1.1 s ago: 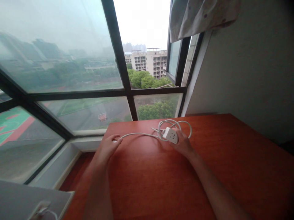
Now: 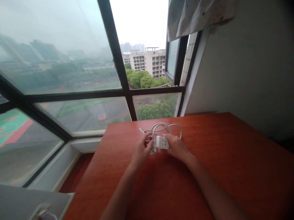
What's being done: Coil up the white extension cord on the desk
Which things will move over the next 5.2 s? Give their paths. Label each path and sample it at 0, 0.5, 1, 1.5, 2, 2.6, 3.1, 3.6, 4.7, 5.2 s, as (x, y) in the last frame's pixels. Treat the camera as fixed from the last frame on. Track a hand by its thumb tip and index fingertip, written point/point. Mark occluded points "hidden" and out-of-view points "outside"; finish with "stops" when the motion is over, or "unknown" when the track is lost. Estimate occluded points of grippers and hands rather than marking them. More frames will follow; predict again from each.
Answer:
white extension cord with socket block: (160, 136) (166, 133) (161, 131) (159, 133) (158, 134) (158, 134) (162, 133) (161, 134) (162, 135) (159, 131)
left hand: (153, 141)/(153, 135) (156, 145)/(158, 143) (158, 146)/(161, 143) (162, 148)/(164, 147) (161, 149)/(164, 146) (159, 146)/(162, 142) (164, 150)/(164, 151) (161, 148)/(163, 148) (156, 147)/(158, 149) (147, 141)/(149, 143)
right hand: (163, 148)/(162, 138) (185, 131)/(185, 126) (168, 133)/(171, 122) (160, 135)/(161, 132) (158, 136)/(161, 135) (174, 134)/(174, 134) (164, 142)/(164, 144) (171, 144)/(169, 145) (175, 133)/(170, 127) (177, 130)/(179, 130)

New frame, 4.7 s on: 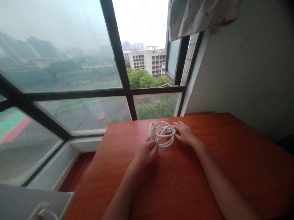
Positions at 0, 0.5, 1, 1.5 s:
left hand: (157, 146)/(159, 148) (149, 140)/(150, 142) (148, 139)/(149, 141) (150, 141)/(150, 143)
right hand: (175, 132)/(171, 127) (178, 129)/(180, 129) (173, 134)/(173, 141) (177, 131)/(176, 132)

